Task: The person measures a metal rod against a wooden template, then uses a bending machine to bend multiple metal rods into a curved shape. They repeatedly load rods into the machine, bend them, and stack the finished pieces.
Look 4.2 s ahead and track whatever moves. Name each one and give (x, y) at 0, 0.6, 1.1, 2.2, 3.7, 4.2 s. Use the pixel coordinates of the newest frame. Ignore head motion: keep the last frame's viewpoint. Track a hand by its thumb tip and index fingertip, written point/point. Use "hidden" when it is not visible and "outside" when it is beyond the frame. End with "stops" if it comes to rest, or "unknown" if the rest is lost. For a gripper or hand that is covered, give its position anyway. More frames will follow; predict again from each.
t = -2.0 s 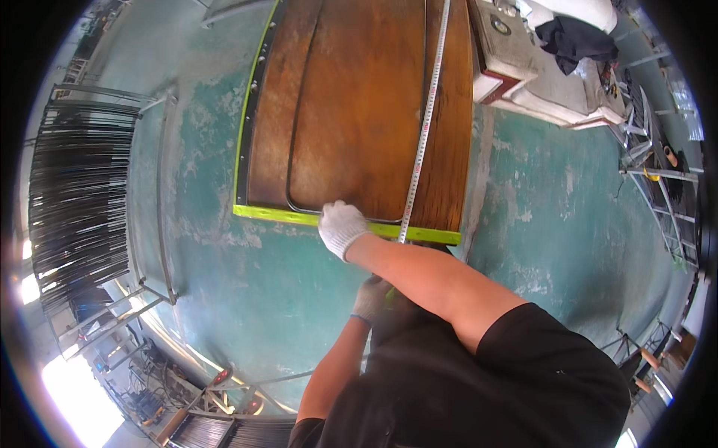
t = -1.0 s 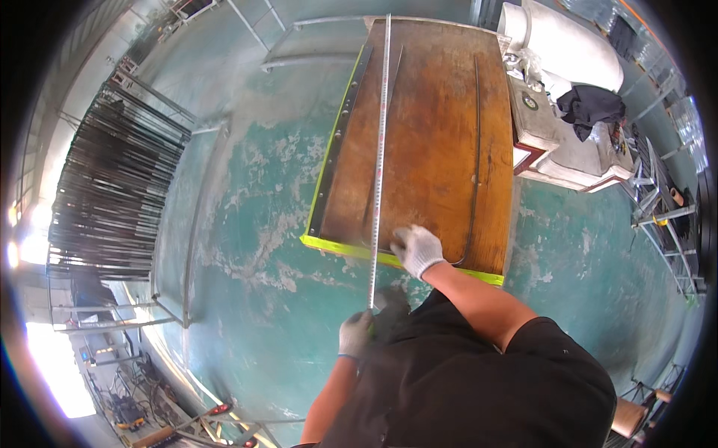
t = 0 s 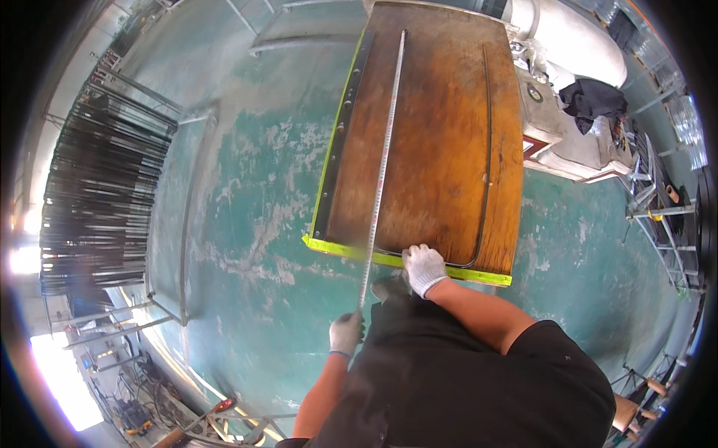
green tape measure with white blade: (381, 177) (383, 180) (384, 176) (385, 177) (388, 208) (386, 211)

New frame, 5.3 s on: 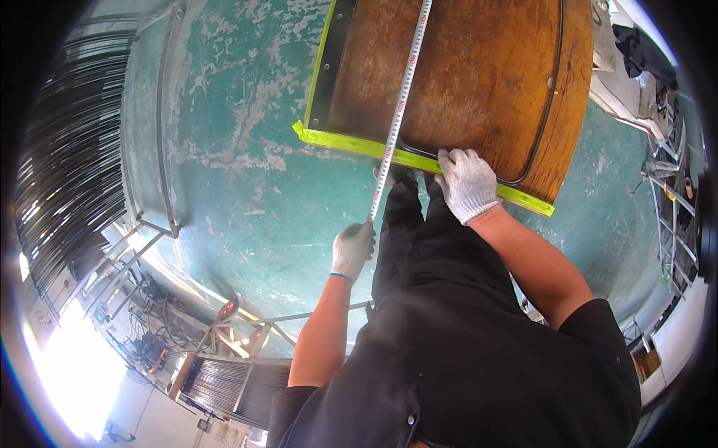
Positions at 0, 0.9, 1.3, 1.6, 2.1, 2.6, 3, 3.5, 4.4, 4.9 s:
green tape measure with white blade: (405, 90) (407, 90) (405, 90) (411, 88) (517, 76) (555, 138) (486, 224) (447, 155) (244, 391) hidden
U-shaped black metal rod: (455, 162) (456, 163) (456, 163) (461, 164) (455, 163) (452, 150) (463, 161) (535, 169) (190, 332) (167, 304)
left hand: (369, 222)/(372, 233) (372, 223)/(374, 233) (370, 222)/(372, 232) (368, 218)/(371, 228) (401, 228)/(402, 234) (426, 215)/(429, 217) (412, 194)/(411, 195) (435, 116)/(421, 120) (210, 320)/(206, 298) (154, 328)/(154, 324)
right hand: (440, 178)/(443, 154) (440, 178)/(443, 155) (440, 178)/(443, 157) (439, 175)/(443, 155) (439, 168)/(441, 161) (443, 156)/(437, 153) (529, 143)/(540, 128) (609, 116)/(598, 111) (131, 305)/(126, 302) (170, 272)/(173, 272)

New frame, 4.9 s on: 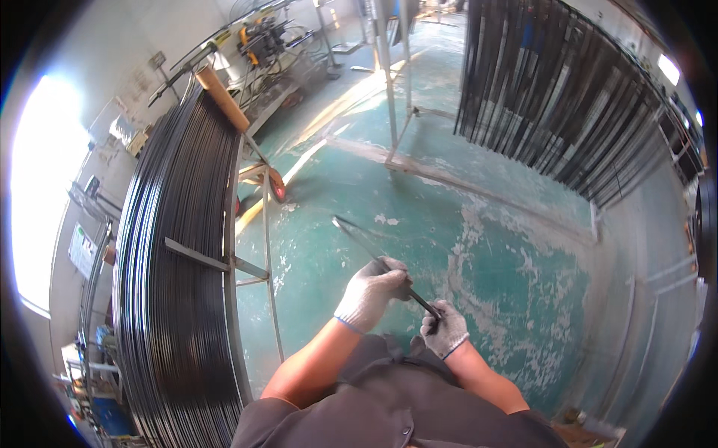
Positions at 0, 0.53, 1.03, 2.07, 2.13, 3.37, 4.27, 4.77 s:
U-shaped black metal rod: (411, 291) (350, 144) (319, 71) (358, 3) (361, 2) hidden hidden hidden
left hand: (399, 273)/(402, 271) (336, 124)/(337, 125) (316, 78)/(317, 84) (312, 65)/(313, 67) (315, 64)/(316, 66) (333, 48)/(335, 52) (289, 83)/(291, 85) (270, 107)/(271, 109)
right hand: (439, 301)/(436, 304) (376, 152)/(374, 157) (331, 75)/(334, 78) (366, 5)/(369, 6) (367, 3)/(370, 4) outside (250, 50)/(245, 51) (199, 77)/(188, 80)

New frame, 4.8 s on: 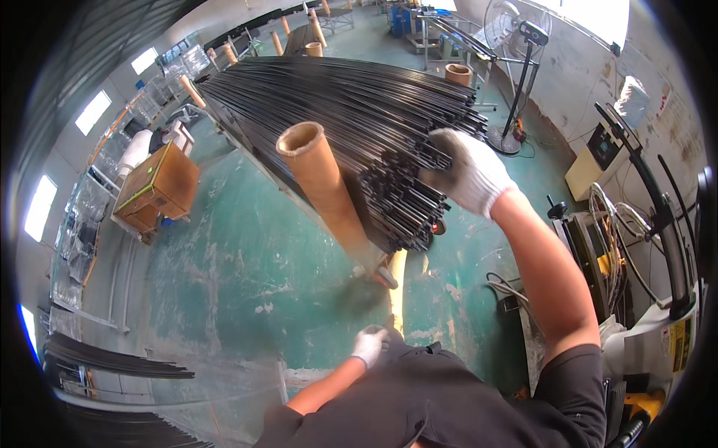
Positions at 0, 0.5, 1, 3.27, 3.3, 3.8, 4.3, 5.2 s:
bunch of long black metal rods: hidden hidden (341, 98) (595, 435) (596, 435) (606, 416) (608, 422) (601, 441)
left hand: (385, 327)/(385, 328) (346, 276)/(349, 277) (351, 268)/(354, 268) (628, 340)/(630, 341) (630, 338)/(631, 339) (602, 243)/(603, 251) (612, 274)/(613, 281) (609, 283)/(608, 291)
right hand: (431, 175)/(439, 137) (362, 133)/(385, 126) (385, 122)/(398, 117) outside outside unknown

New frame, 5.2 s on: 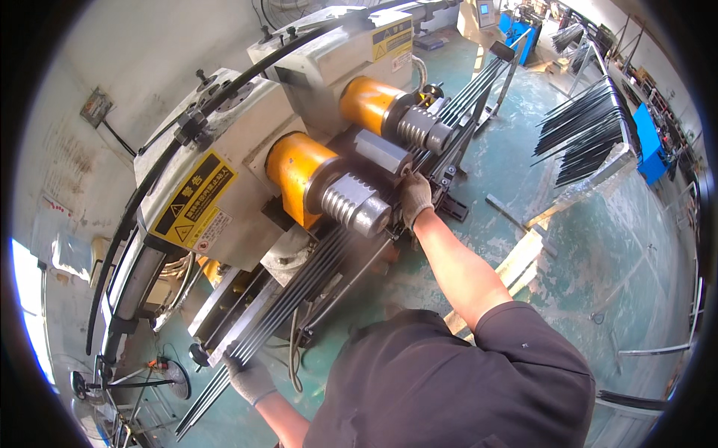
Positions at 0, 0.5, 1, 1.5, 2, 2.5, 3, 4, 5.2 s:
bunch of long black metal rods: (376, 196) (378, 194) (379, 195) (383, 192) (383, 194) (371, 219) (265, 309) (229, 353) (384, 178)
left hand: (221, 357)/(227, 346) (230, 344)/(234, 334) (212, 371)/(211, 360) (198, 389)/(194, 380) (200, 392)/(200, 382) (214, 380)/(218, 369) (202, 419)/(203, 403) (189, 419)/(183, 410) (315, 373)/(317, 364)
right hand: (400, 165)/(392, 172) (403, 168)/(394, 174) (408, 170)/(400, 179) (400, 178)/(399, 180) (410, 167)/(409, 175) (416, 163)/(405, 176) (445, 201)/(448, 193) (415, 282)/(416, 291) (417, 260)/(419, 254)

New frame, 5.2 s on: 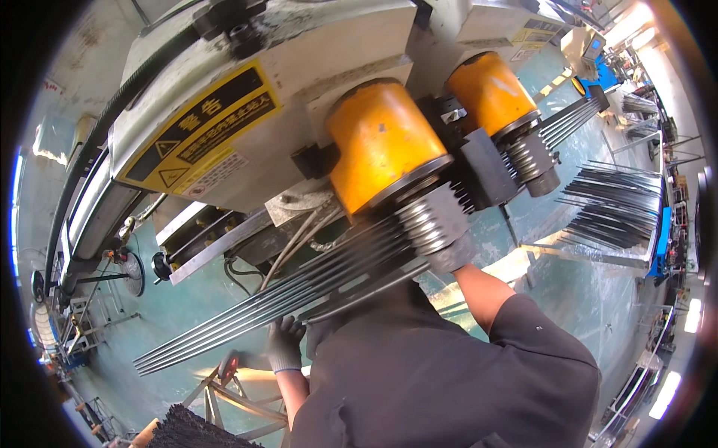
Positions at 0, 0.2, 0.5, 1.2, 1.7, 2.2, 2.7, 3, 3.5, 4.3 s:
bunch of long black metal rods: (477, 188) (477, 188) (477, 188) (477, 188) (556, 250) (441, 171) (423, 160) stops
left hand: (283, 329)/(287, 318) (294, 319)/(292, 313) (296, 308)/(288, 299) (273, 309)/(274, 301) (144, 375)/(143, 330) unknown
right hand: (422, 245)/(424, 238) (424, 242)/(428, 238) (445, 286)/(449, 286) (447, 263)/(449, 262) (531, 212)/(529, 214) (643, 80)/(647, 80) unknown

